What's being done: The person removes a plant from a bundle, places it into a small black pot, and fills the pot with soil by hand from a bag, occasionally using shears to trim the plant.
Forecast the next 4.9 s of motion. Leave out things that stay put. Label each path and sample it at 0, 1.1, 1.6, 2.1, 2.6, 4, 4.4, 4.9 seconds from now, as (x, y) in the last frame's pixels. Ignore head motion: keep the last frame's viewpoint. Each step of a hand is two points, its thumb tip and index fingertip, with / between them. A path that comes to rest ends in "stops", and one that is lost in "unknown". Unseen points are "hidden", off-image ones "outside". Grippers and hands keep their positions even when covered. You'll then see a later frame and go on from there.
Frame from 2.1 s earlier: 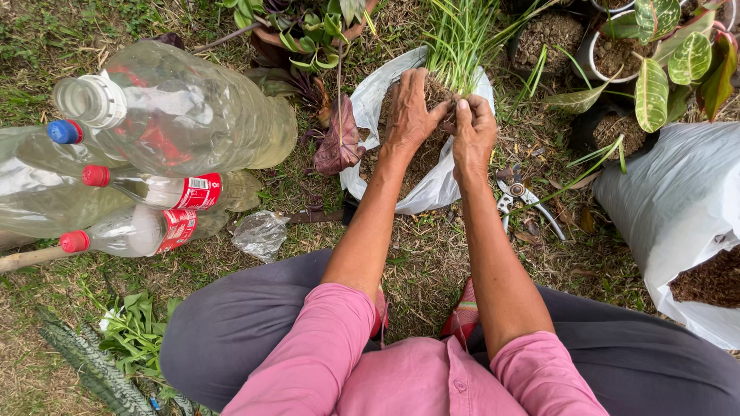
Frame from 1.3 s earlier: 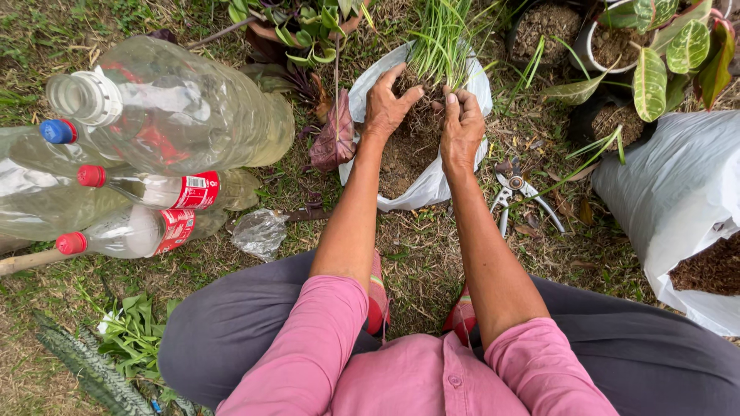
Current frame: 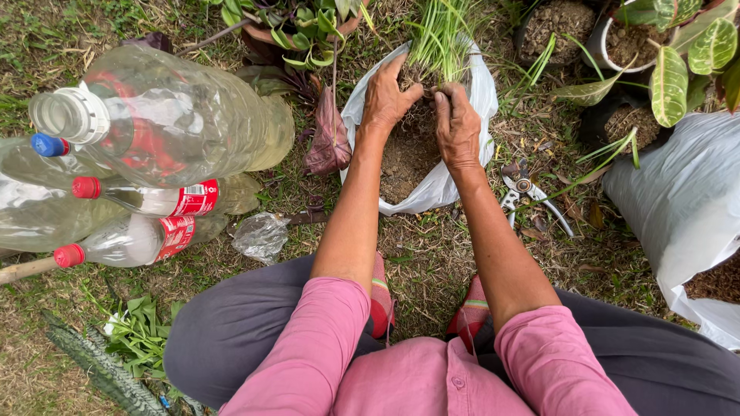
single thin green seedling: hidden hidden hidden hidden hidden (450, 93) (441, 99) (434, 97)
left hand: (418, 88)/(403, 53) (383, 77)/(378, 70) (430, 94)/(425, 69) (422, 85)/(423, 76) (399, 84)/(403, 74) (418, 121)/(418, 108) (419, 125)/(421, 114) (416, 125)/(412, 119)
right hand: (438, 95)/(440, 90) (476, 96)/(469, 97) (452, 98)/(449, 98) (450, 94)/(445, 96) (450, 95)/(446, 97) (430, 111)/(424, 107) (434, 124)/(419, 113) (419, 126)/(415, 110)

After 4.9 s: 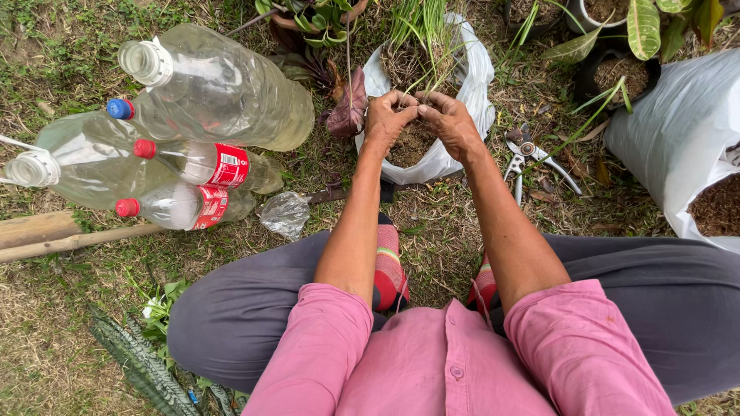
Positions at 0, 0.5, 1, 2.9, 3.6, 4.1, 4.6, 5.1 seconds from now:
bundle of grassy plants with roots: (416, 42) (416, 42) (436, 15) hidden hidden hidden hidden (488, 68)
single thin green seedling: (431, 83) (448, 72) (482, 26) hidden hidden hidden (405, 85) (484, 48)
small black soft plastic pot: (385, 191) (385, 191) (385, 191) (385, 191) (385, 191) (378, 191) (348, 181) (332, 83)
left hand: (417, 110)/(414, 106) (397, 76)/(399, 77) (420, 28)/(404, 22) unknown
right hand: (420, 108)/(416, 97) (443, 92)/(432, 84) (471, 67)/(461, 56) (459, 69)/(464, 72) unknown

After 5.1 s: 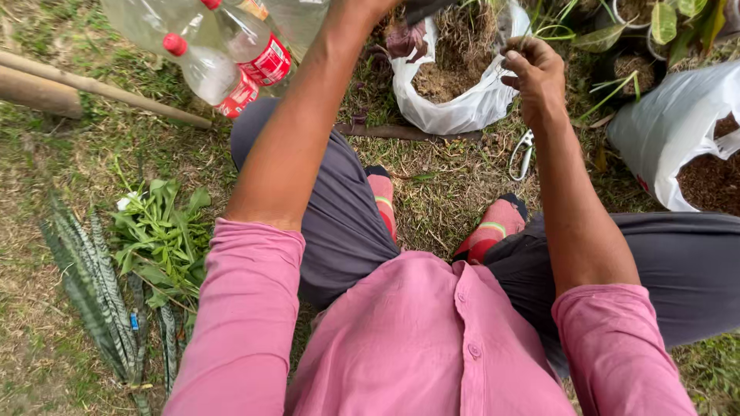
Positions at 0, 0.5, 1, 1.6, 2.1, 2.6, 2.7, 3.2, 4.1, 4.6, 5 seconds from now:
single thin green seedling: (536, 38) (497, 76) (472, 88) hidden hidden hidden hidden hidden hidden hidden hidden
small black soft plastic pot: (425, 9) (454, 20) (482, 30) (682, 110) (656, 100) (707, 85) (713, 78) (688, 87) (659, 90) (623, 86) (614, 90)
right hand: (508, 56)/(505, 49) (456, 97)/(461, 90) (507, 80)/(492, 85) (580, 100)/(604, 74) (553, 110)/(536, 83) (558, 89)/(569, 82) (557, 90)/(571, 76) (558, 97)/(559, 86) (545, 104)/(548, 93) (538, 104)/(535, 107) (526, 104)/(527, 106)

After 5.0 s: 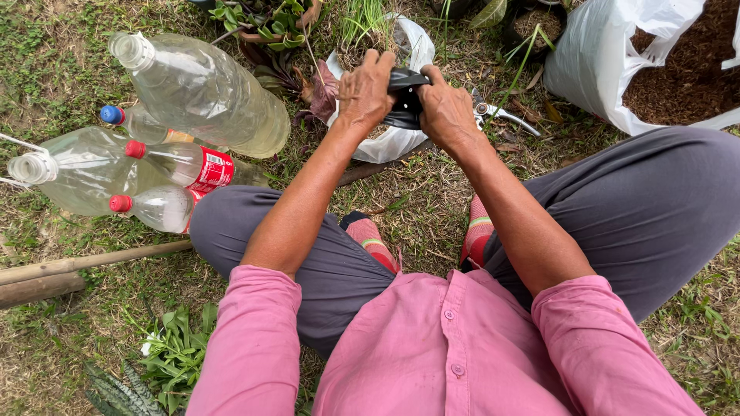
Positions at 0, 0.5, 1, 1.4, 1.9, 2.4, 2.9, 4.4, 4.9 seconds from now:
small black soft plastic pot: (405, 98) (397, 98) (404, 96) (401, 77) (401, 73) (401, 89) (398, 85) (394, 101) (397, 109)
left hand: (382, 88)/(385, 72) (373, 65)/(374, 70) (387, 68)/(386, 50) (379, 83)/(368, 60) (371, 69)/(371, 63) (378, 86)/(376, 74) (360, 72)/(361, 62) (369, 66)/(368, 68) (377, 78)/(375, 72)
right hand: (426, 102)/(427, 103) (420, 101)/(414, 103) (414, 99)/(412, 94) (420, 89)/(421, 74) (415, 89)/(411, 69) (427, 86)/(426, 86) (420, 93)/(422, 89) (405, 115)/(405, 98) (412, 96)/(403, 88)

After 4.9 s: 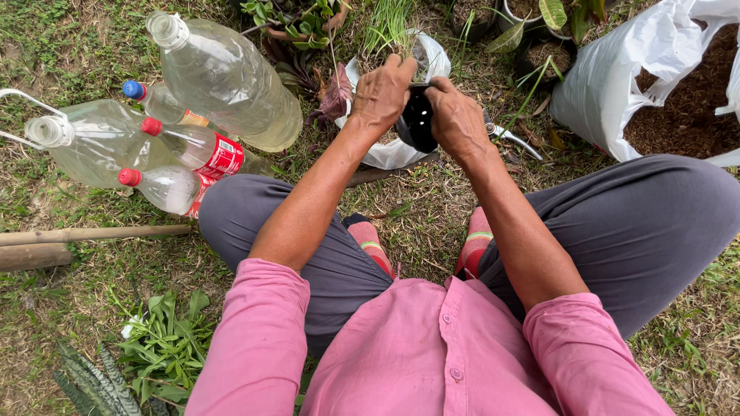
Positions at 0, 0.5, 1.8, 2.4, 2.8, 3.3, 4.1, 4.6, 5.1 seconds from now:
small black soft plastic pot: (419, 117) (413, 105) (420, 103) (415, 112) (409, 119) (410, 108) (440, 95) (466, 115) (454, 113)
left hand: (404, 85)/(403, 79) (385, 81)/(385, 87) (388, 80)/(391, 85) (386, 82)/(389, 88) (389, 76)/(389, 86) (387, 101)/(383, 88) (402, 60)/(387, 65) (390, 116)/(382, 120) (366, 115)/(366, 116)
right hand: (435, 106)/(428, 97) (437, 115)/(427, 87) (395, 135)/(398, 129) (396, 150)/(399, 135) (415, 118)/(407, 108) (429, 115)/(423, 91) (464, 110)/(452, 86) (491, 114)/(481, 96) (478, 117)/(468, 99)

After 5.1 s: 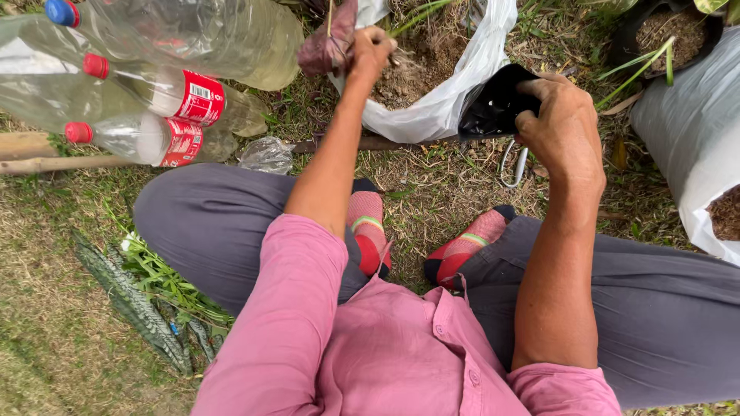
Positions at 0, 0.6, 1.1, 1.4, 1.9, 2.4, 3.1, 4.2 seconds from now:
small black soft plastic pot: (497, 104) (512, 114) (505, 112) (502, 115) (488, 88) (449, 86) (432, 89) (456, 70)
left hand: (392, 47)/(392, 46) (433, 126)/(435, 123) (447, 98)/(449, 72) (441, 109)/(437, 91) (445, 107)/(433, 90) (419, 82)/(420, 82) (430, 59)/(434, 63) (436, 108)/(424, 87)
right hand: (527, 121)/(524, 88) (539, 130)/(535, 98) (533, 129)/(529, 95) (530, 129)/(525, 96) (516, 99)/(518, 68) (470, 95)/(463, 71) (436, 104)/(436, 85) (474, 84)/(475, 55)

